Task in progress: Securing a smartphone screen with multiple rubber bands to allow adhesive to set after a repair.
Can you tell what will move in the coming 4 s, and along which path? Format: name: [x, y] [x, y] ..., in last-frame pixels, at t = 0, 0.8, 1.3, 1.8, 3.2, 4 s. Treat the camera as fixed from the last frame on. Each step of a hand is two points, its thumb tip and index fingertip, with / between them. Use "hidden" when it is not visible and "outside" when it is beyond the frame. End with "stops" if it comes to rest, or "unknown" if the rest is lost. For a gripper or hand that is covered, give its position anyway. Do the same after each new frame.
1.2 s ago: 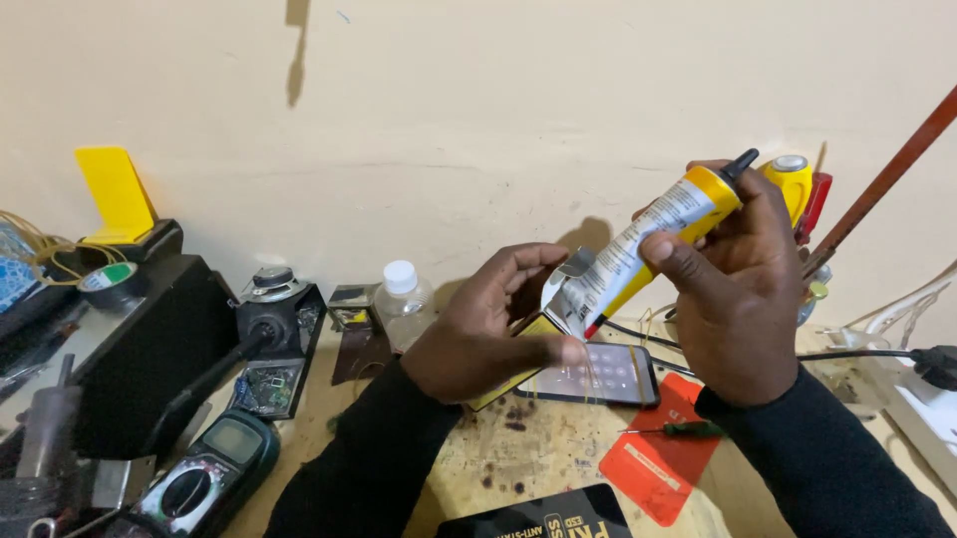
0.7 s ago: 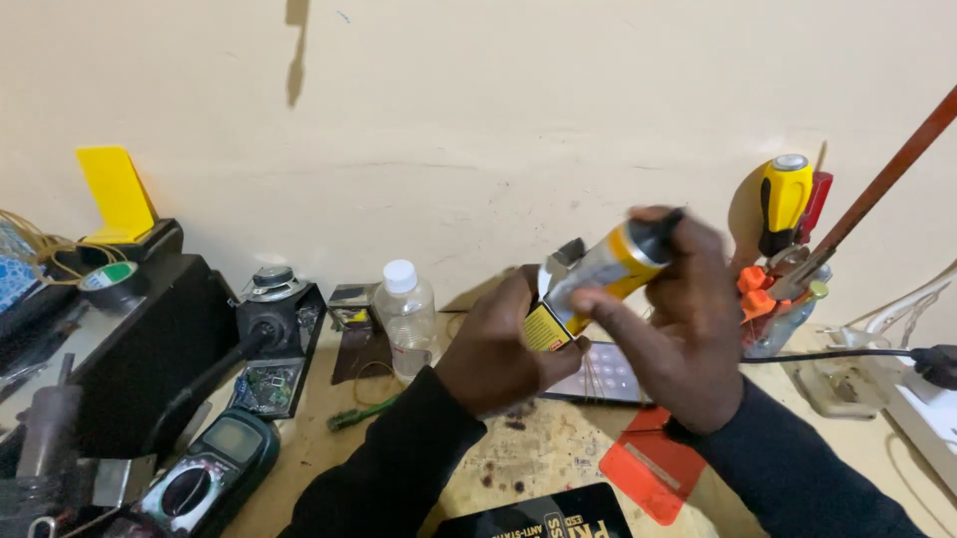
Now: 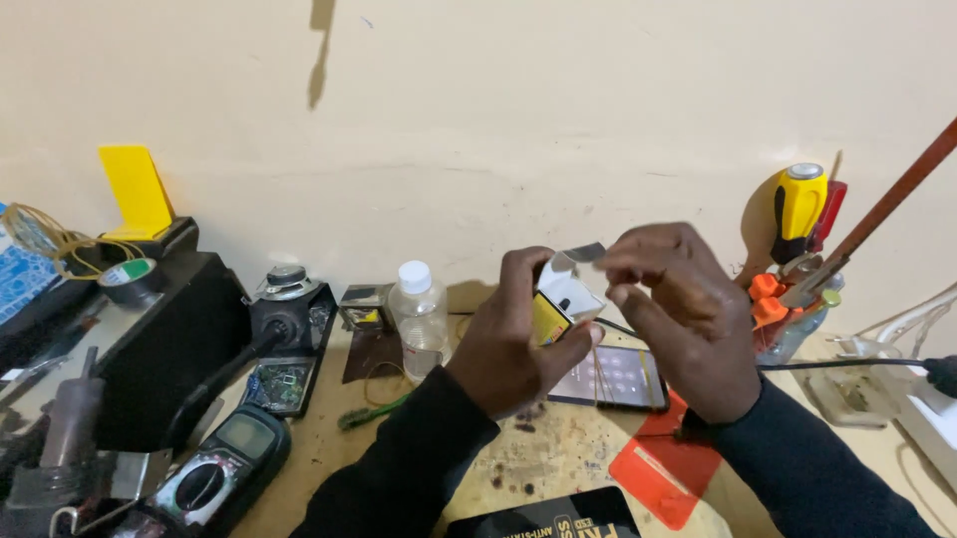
yellow glue box: [550, 326] [546, 331] [564, 323] [599, 170] [314, 288] [314, 288]
thin tan rubber bands: [598, 374] [600, 373] hidden hidden [578, 351] [608, 374]
left hand: [600, 334]/[570, 271] [592, 337]/[570, 271] [602, 363]/[565, 248] [599, 379]/[605, 366] [573, 309]/[573, 323] [569, 304]/[575, 318]
right hand: [616, 288]/[601, 266] [589, 310]/[570, 298] [605, 325]/[609, 289] [642, 203]/[646, 153] [599, 295]/[573, 304] [591, 331]/[584, 330]

